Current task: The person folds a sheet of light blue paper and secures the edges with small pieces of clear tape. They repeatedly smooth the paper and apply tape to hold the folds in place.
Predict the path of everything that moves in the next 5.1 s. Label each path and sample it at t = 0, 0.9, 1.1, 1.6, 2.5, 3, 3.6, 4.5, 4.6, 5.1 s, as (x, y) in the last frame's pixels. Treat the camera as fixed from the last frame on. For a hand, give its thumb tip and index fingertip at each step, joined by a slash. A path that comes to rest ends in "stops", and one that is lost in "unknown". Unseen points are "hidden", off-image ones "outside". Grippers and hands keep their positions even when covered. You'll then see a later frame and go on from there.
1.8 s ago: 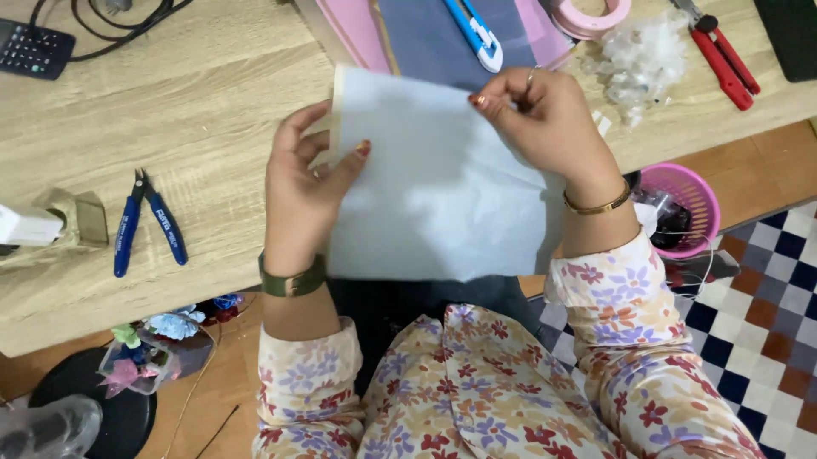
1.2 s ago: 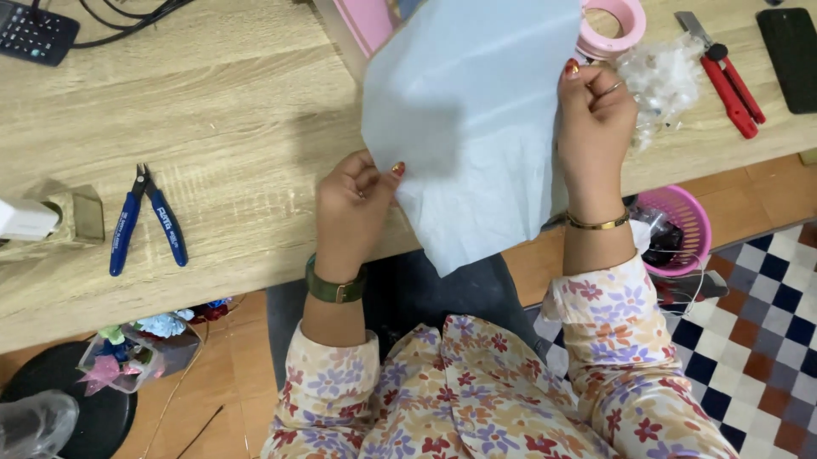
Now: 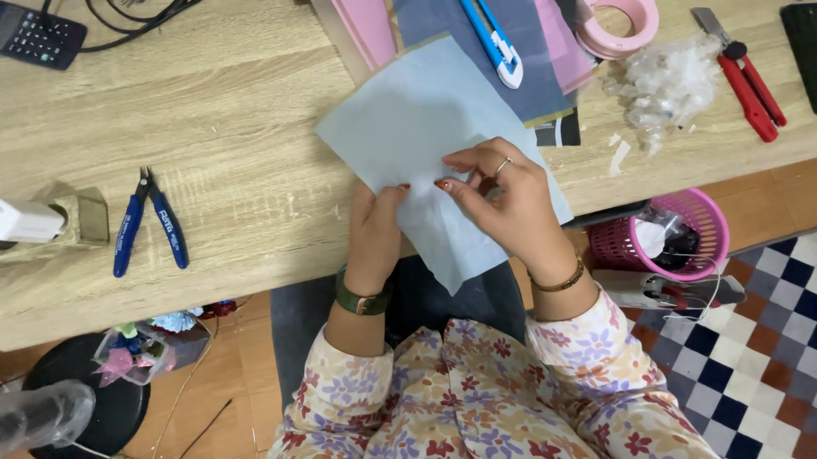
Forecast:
light blue paper sheet: (437, 153) (486, 171) (505, 123) (552, 118) (490, 155) (465, 133) (469, 139) (436, 133) (444, 133) (459, 123)
left hand: (398, 183)/(397, 165) (491, 198)/(465, 155) (510, 153)/(474, 99) (554, 131)/(526, 98) (469, 143)/(450, 108) (403, 133)/(408, 117) (445, 203)/(425, 154) (397, 173)/(388, 150) (407, 174)/(400, 151) (434, 178)/(428, 153)
right hand: (445, 180)/(447, 160) (611, 123)/(613, 118) (717, 107)/(710, 111) (642, 142)/(654, 130) (558, 162)/(579, 115) (554, 157)/(575, 110) (641, 110)/(643, 92) (525, 170)/(559, 118) (553, 156)/(557, 129) (578, 160)/(563, 176)

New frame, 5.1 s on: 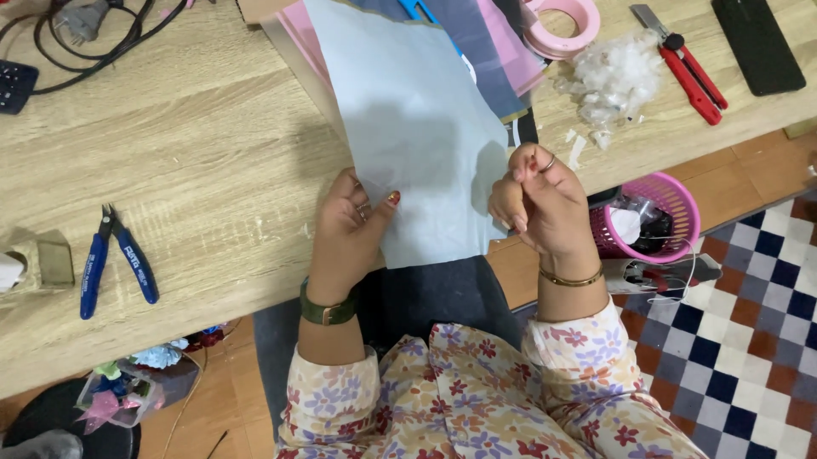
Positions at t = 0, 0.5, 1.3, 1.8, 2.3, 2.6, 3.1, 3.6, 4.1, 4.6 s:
light blue paper sheet: (415, 138) (419, 134) (423, 138) (418, 149) (405, 137) (423, 116) (443, 97) (421, 129) (412, 116) (409, 127)
left hand: (396, 193)/(388, 169) (395, 190)/(388, 167) (355, 177)/(345, 162) (429, 252)/(416, 222) (426, 222)/(385, 187) (401, 183)/(395, 172) (425, 187)/(416, 173) (415, 174)/(376, 164) (419, 177)/(388, 162) (411, 171)/(372, 161)
right hand: (532, 164)/(520, 180) (564, 129)/(614, 98) (511, 149)/(542, 108) (501, 136)/(536, 108) (418, 194)/(439, 165) (421, 190)/(439, 168) (440, 176)/(448, 164) (501, 165)/(483, 186) (444, 174)/(450, 163) (491, 154)/(471, 151)

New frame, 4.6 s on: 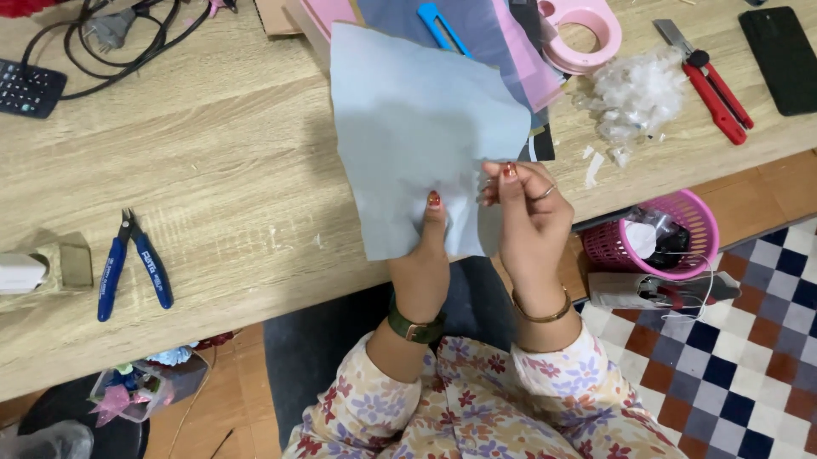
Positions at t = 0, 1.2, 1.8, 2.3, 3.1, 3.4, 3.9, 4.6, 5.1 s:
light blue paper sheet: (425, 140) (420, 130) (441, 130) (434, 132) (429, 136) (423, 131) (427, 132) (432, 131) (423, 133)
left hand: (426, 185)/(387, 172) (437, 189)/(411, 172) (443, 184)/(412, 167) (435, 187)/(409, 172) (429, 183)/(407, 169) (420, 183)/(399, 168) (422, 186)/(411, 165) (430, 192)/(416, 180) (435, 193)/(409, 174)
right hand: (507, 169)/(487, 166) (457, 187)/(475, 169) (474, 174)/(472, 178) (453, 185)/(473, 167) (487, 159)/(471, 167) (461, 172)/(470, 153) (450, 180)/(468, 167) (480, 162)/(471, 169) (469, 167)/(469, 170)

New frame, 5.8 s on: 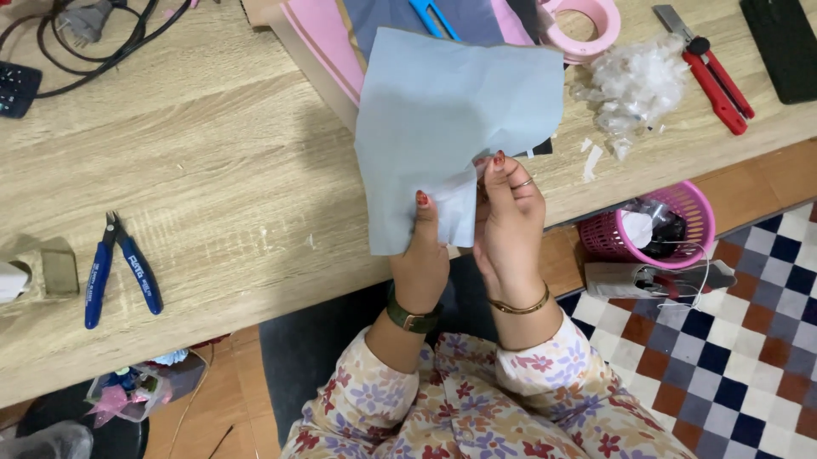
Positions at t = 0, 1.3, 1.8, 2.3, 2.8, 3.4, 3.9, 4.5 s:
light blue paper sheet: (444, 130) (440, 129) (503, 88) (469, 106) (433, 119) (410, 113) (387, 119) (371, 111)
left hand: (433, 184)/(400, 167) (436, 168)/(412, 150) (485, 136)/(451, 115) (440, 153)/(416, 149) (397, 156)/(394, 157) (406, 184)/(397, 177) (434, 196)/(426, 187) (440, 198)/(424, 181)
right hand: (495, 156)/(482, 166) (634, 125)/(636, 130) (642, 114)/(685, 65) (686, 91)/(703, 62) (493, 175)/(545, 98) (518, 138)/(558, 94) (437, 206)/(445, 185) (448, 187)/(452, 185)

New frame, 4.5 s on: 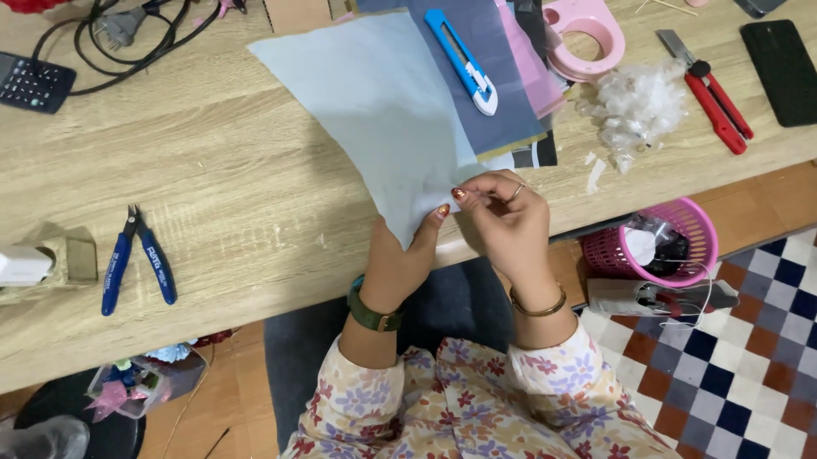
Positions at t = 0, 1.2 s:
left hand: (449, 202)/(433, 186) (447, 209)/(452, 201)
right hand: (456, 192)/(460, 191) (453, 198)/(446, 205)

